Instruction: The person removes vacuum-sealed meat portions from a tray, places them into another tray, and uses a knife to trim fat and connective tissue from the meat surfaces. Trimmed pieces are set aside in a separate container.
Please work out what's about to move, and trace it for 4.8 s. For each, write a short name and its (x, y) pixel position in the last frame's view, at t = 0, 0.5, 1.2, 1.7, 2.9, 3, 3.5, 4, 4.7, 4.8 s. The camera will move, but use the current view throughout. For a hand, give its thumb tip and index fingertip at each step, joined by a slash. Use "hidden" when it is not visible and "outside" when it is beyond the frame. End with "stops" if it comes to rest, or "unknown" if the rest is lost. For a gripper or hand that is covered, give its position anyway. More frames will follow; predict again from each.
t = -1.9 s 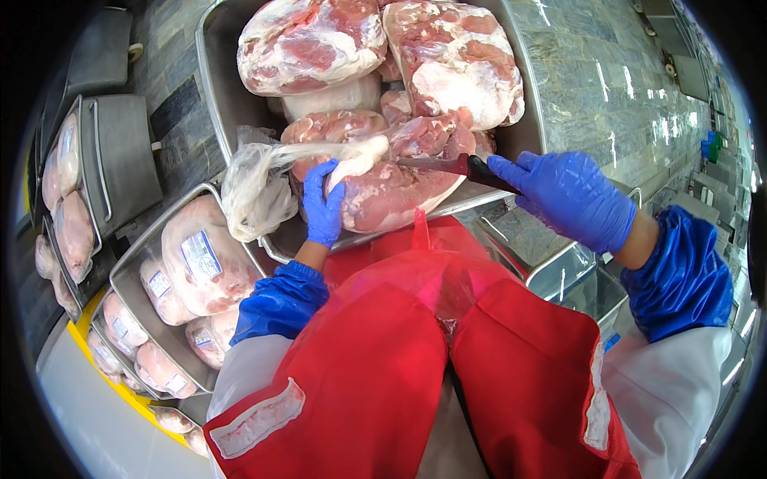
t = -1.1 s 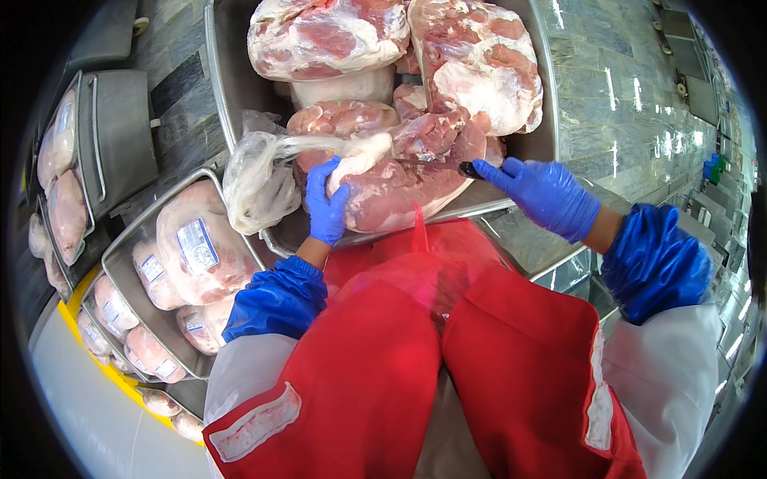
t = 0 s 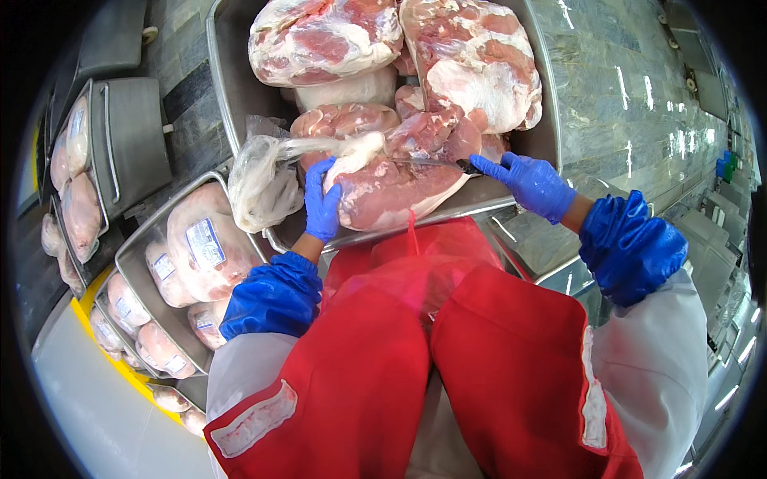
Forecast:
black-handled knife: (459, 164) (473, 176) (479, 195) (472, 199) (426, 149) (424, 152) (460, 205) (442, 167) (458, 193) (458, 191)
crumpled clear plastic bag: (265, 178) (265, 178) (298, 143) (315, 126) (298, 150) (296, 153) (304, 153) (307, 149) (315, 148) (313, 147)
left hand: (339, 186)/(331, 164) (358, 153)/(369, 129) (404, 137)/(404, 135) (371, 122)/(371, 118) (334, 148)/(336, 151) (335, 151)/(337, 154) (360, 159)/(356, 159) (352, 169)/(352, 163) stops
right hand: (513, 178)/(474, 161) (532, 197)/(493, 167) (526, 227)/(504, 192) (517, 237)/(496, 197) (478, 172)/(472, 164) (473, 178)/(466, 167) (487, 247)/(484, 205) (508, 194)/(463, 158) (499, 223)/(477, 190) (502, 221)/(478, 187)

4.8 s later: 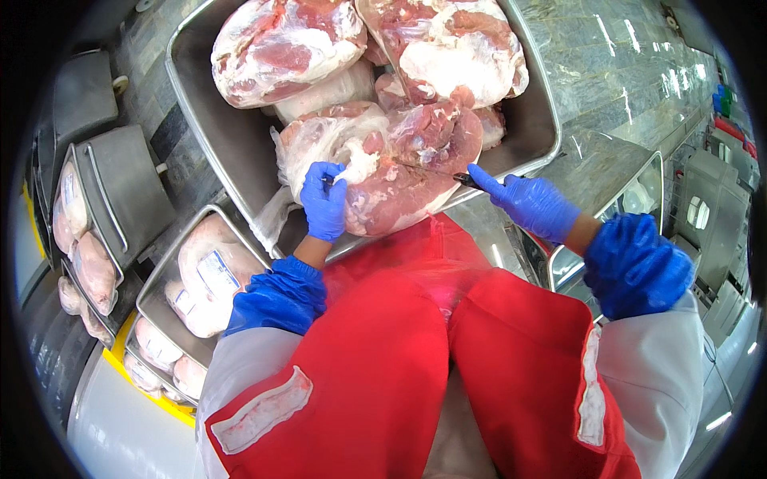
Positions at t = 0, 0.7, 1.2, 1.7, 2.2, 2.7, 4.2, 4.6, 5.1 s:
black-handled knife: (457, 177) (460, 137) (468, 144) (446, 163) (430, 191) (449, 212) (459, 163) (461, 159) (489, 176)
large boneless cut of raw meat: (407, 170) (409, 168) (409, 167) (408, 171) (401, 169) (408, 164) (392, 169) (391, 169) (406, 168)
crumpled clear plastic bag: (300, 164) (301, 167) (296, 166) (300, 170) (290, 158) (309, 178) (328, 179) (320, 187) (325, 185)
left hand: (342, 181)/(337, 173) (344, 177)/(339, 174) (343, 176)/(338, 172) (353, 171)/(347, 170) (353, 148)/(357, 138) (365, 131)/(375, 131) (369, 110)/(364, 116) (338, 115)/(338, 125) (363, 133)/(350, 130)
right hand: (509, 199)/(476, 170) (514, 131)/(472, 129) (523, 144)/(480, 133) (487, 208)/(474, 179) (450, 240)/(455, 191) (469, 264)/(476, 216) (507, 167)/(462, 151) (506, 162)/(472, 156) (530, 187)/(502, 171)

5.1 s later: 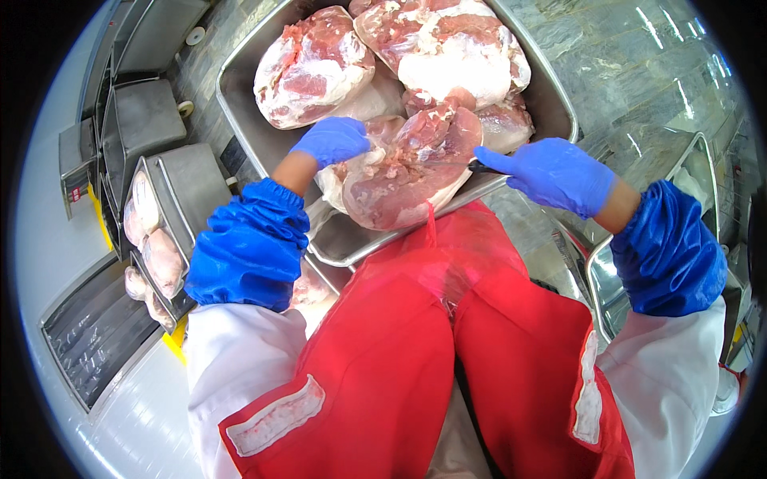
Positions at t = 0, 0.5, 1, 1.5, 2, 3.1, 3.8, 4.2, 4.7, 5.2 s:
black-handled knife: (471, 165) (446, 186) (450, 174) (439, 177) (410, 161) (361, 172) (377, 177) (424, 199) (503, 224) (459, 188)
large boneless cut of raw meat: (411, 169) (421, 168) (410, 172) (412, 168) (416, 170) (407, 171) (415, 168) (417, 166) (431, 174) (424, 171)
left hand: (366, 141)/(359, 141) (369, 191)/(374, 187) (353, 164)/(358, 153) (383, 149)/(393, 140) (391, 145)/(398, 139) (371, 143)/(374, 150) (382, 136)/(386, 138) (379, 143)/(383, 147) (413, 123)/(414, 131) (376, 119)/(384, 119)
right hand: (517, 173)/(484, 159) (486, 218)/(464, 176) (495, 197)/(468, 167) (477, 206)/(454, 169) (432, 188)/(431, 175) (395, 187)/(365, 158) (419, 194)/(382, 163) (460, 224)/(432, 187) (524, 257)/(523, 220) (494, 233)/(481, 186)

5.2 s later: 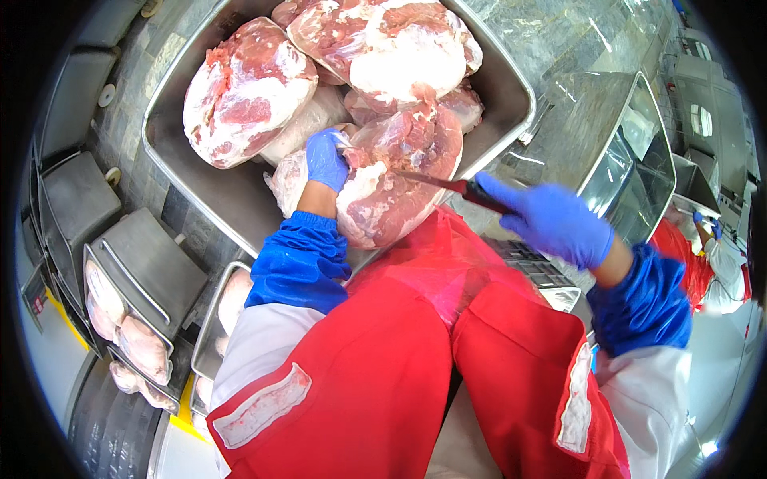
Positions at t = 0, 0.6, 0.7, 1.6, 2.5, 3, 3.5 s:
black-handled knife: (461, 188) (444, 187) (449, 188) (458, 197) (433, 188) (450, 197) (436, 191)
large boneless cut of raw meat: (399, 174) (394, 175) (395, 174) (389, 177) (387, 178) (387, 178) (381, 179)
left hand: (335, 131)/(345, 129) (340, 136)/(340, 137) (342, 139)/(341, 138) (337, 171)/(338, 175) (326, 191)/(337, 194) (326, 195)/(334, 197) (323, 191)/(330, 190)
right hand: (508, 225)/(484, 182) (487, 206)/(457, 174) (493, 206)/(460, 176) (487, 217)/(471, 185) (484, 196)/(463, 182) (496, 211)/(477, 186) (467, 204)/(468, 188)

